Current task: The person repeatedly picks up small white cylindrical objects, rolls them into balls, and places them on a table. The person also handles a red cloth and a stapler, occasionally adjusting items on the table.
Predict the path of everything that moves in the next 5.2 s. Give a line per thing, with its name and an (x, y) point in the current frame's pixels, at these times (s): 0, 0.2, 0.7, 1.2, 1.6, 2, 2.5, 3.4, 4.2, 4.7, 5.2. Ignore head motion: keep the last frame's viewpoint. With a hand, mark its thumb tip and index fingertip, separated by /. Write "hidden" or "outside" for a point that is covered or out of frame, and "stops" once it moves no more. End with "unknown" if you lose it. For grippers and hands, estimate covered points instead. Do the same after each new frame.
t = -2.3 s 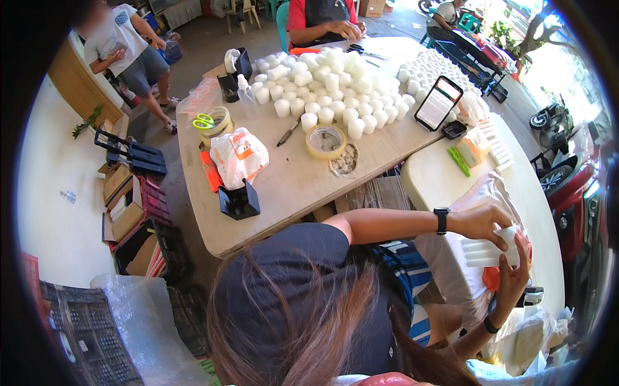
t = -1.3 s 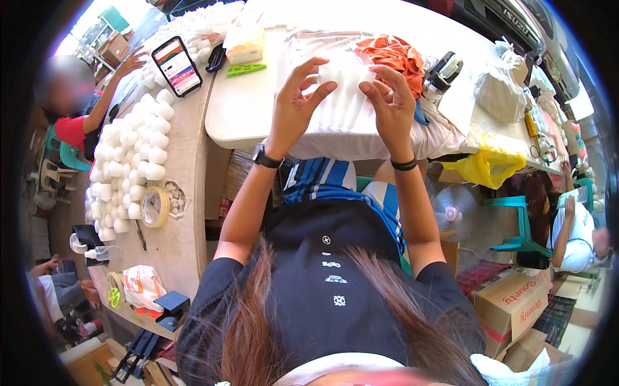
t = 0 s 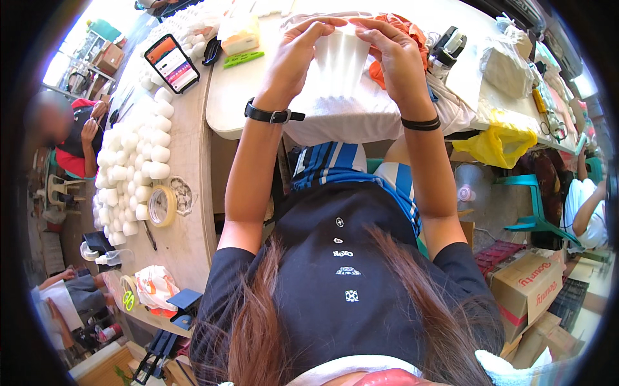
plastic-wrapped pack of white candles: (340, 64) (339, 60) (339, 65) (342, 70) (346, 69) (350, 71) (350, 69) (369, 89) (346, 65) (349, 65) (352, 66)
left hand: (328, 27)/(339, 20) (325, 28)/(340, 25) (345, 49)/(338, 37) (350, 53)/(341, 42) (350, 57)/(341, 46) (352, 61)/(341, 49) (354, 62)/(343, 50) (374, 95)/(377, 85) (358, 60)/(349, 50) (359, 62)/(349, 48) (343, 63)/(346, 50)
right hand: (368, 31)/(357, 21) (364, 34)/(352, 27) (379, 32)/(379, 13) (390, 27)/(396, 32) (437, 36)/(445, 37) (452, 42)/(446, 46) (439, 65)/(440, 71) (391, 78)/(386, 93) (358, 66)/(370, 73) (449, 52)/(445, 69) (448, 44)/(443, 47)

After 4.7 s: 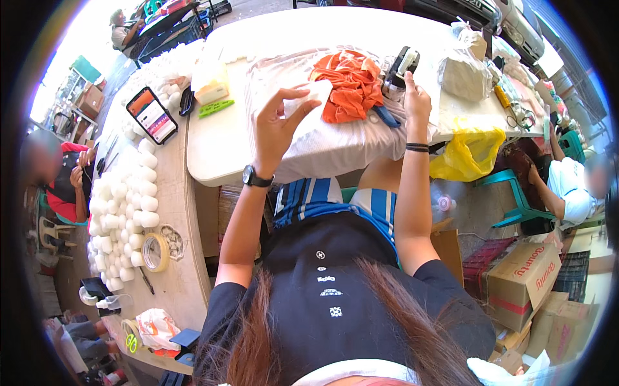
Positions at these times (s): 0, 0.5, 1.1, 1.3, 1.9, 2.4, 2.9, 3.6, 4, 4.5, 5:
plastic-wrapped pack of white candles: (308, 108) (311, 108) (314, 112) (313, 109) (312, 120) (319, 107) (307, 103) (305, 102) (304, 103) (311, 103) (319, 111)
left hand: (317, 103)/(306, 91) (302, 107)/(304, 94) (306, 117)/(300, 104) (308, 114)/(301, 102) (321, 129)/(319, 120) (311, 119)/(308, 108) (305, 104)/(292, 93) (324, 101)/(289, 89) (323, 102)/(287, 93) (332, 102)/(298, 78) (338, 115)/(314, 73)
right hand: (404, 73)/(403, 90) (402, 65)/(398, 70) (398, 92)/(402, 98) (402, 93)/(405, 96) (320, 94)/(316, 108) (320, 106)/(316, 122) (369, 90)/(376, 93) (399, 70)/(395, 77) (397, 92)/(400, 96) (401, 97)/(403, 99) (347, 75)/(339, 88)

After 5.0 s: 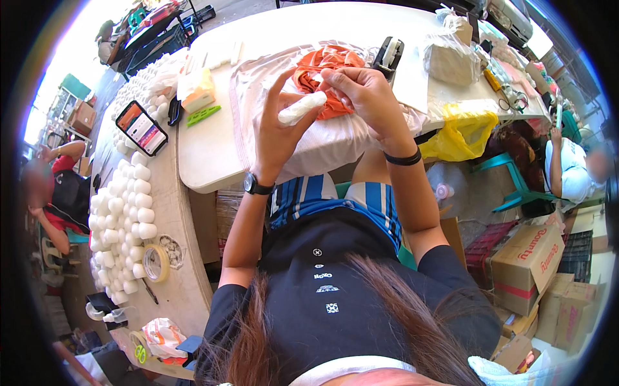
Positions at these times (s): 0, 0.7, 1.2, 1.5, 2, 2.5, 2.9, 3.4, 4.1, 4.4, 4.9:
plastic-wrapped pack of white candles: (302, 110) (295, 101) (286, 98) (287, 99) (285, 100) (292, 102) (292, 101) (301, 112) (304, 108) (295, 103) (292, 99)
left hand: (322, 112)/(293, 72) (312, 108)/(304, 89) (306, 101)/(298, 88) (306, 104)/(298, 87) (306, 104)/(284, 81) (298, 99)/(286, 85) (298, 98)/(287, 86) (313, 116)/(294, 100) (308, 111)/(298, 100) (308, 115)/(293, 95) (301, 102)/(286, 91)
right hand: (327, 70)/(320, 85) (315, 97)/(321, 105) (394, 64)/(397, 76) (385, 54)/(381, 60) (384, 83)/(388, 85) (390, 85)/(390, 84) (389, 93)/(388, 92) (324, 77)/(323, 96) (313, 106)/(312, 121) (300, 101)/(306, 118) (396, 65)/(394, 78)

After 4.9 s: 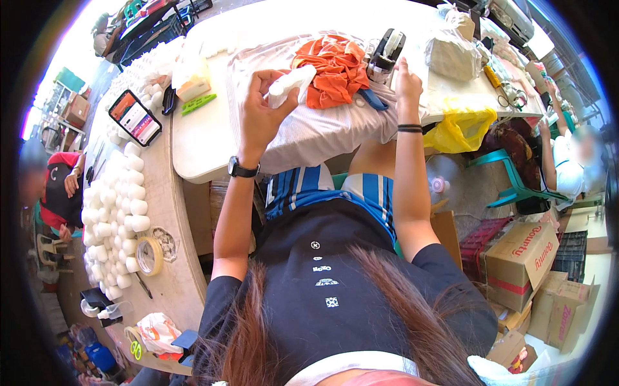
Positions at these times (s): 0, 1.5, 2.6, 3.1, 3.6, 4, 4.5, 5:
plastic-wrapped pack of white candles: (291, 87) (294, 87) (300, 96) (288, 86) (285, 82) (288, 84) (293, 90) (289, 107)
left hand: (300, 90)/(285, 78) (291, 93)/(276, 80) (296, 104)/(287, 88) (309, 94)/(277, 75) (303, 82)/(292, 69) (308, 84)/(297, 71) (312, 91)/(302, 73) (311, 109)/(299, 84)
right hand: (397, 56)/(394, 70) (366, 70)/(357, 76) (300, 98)/(295, 116) (282, 111)/(298, 106) (396, 56)/(387, 62) (378, 57)/(375, 64) (380, 74)/(382, 78) (329, 80)/(322, 91)

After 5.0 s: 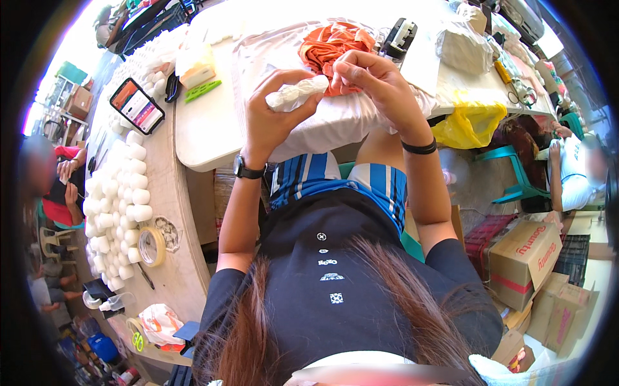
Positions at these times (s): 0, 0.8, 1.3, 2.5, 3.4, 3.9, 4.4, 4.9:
plastic-wrapped pack of white candles: (297, 94) (291, 95) (288, 90) (290, 71) (314, 83) (310, 88) (309, 90) (285, 77)
left hand: (320, 95)/(308, 70) (311, 100)/(310, 86) (303, 82)/(300, 69) (322, 65)/(290, 42) (333, 84)/(327, 58) (322, 81)/(324, 55) (326, 81)/(324, 53) (309, 70)/(290, 62)
right hand: (341, 66)/(332, 78) (329, 82)/(323, 93) (311, 77)/(327, 101) (388, 61)/(393, 66) (340, 61)/(329, 69) (331, 70)/(325, 83) (321, 80)/(329, 108) (413, 45)/(407, 60)

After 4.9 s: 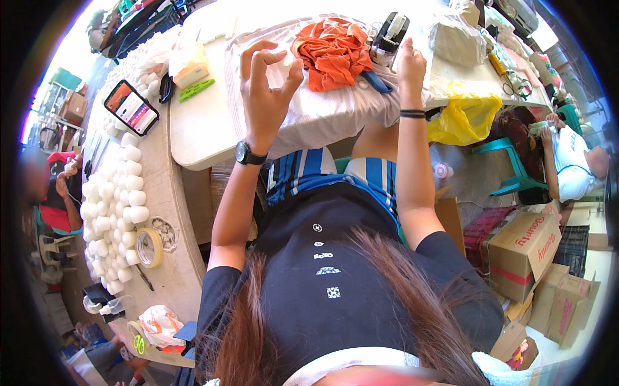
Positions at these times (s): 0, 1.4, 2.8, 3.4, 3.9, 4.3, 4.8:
plastic-wrapped pack of white candles: (278, 72) (274, 60) (311, 84) (313, 82) (318, 81) (333, 97) (318, 95)
left hand: (301, 65)/(282, 57) (293, 62)/(267, 45) (314, 99)/(313, 75) (307, 99)/(308, 76) (314, 95)/(302, 71) (327, 99)/(307, 74) (301, 86)/(270, 54)
right hand: (405, 38)/(400, 54) (385, 65)/(390, 65) (331, 91)/(330, 89) (325, 88)/(329, 90) (317, 75)/(334, 68) (320, 96)/(327, 71) (336, 91)/(348, 55)

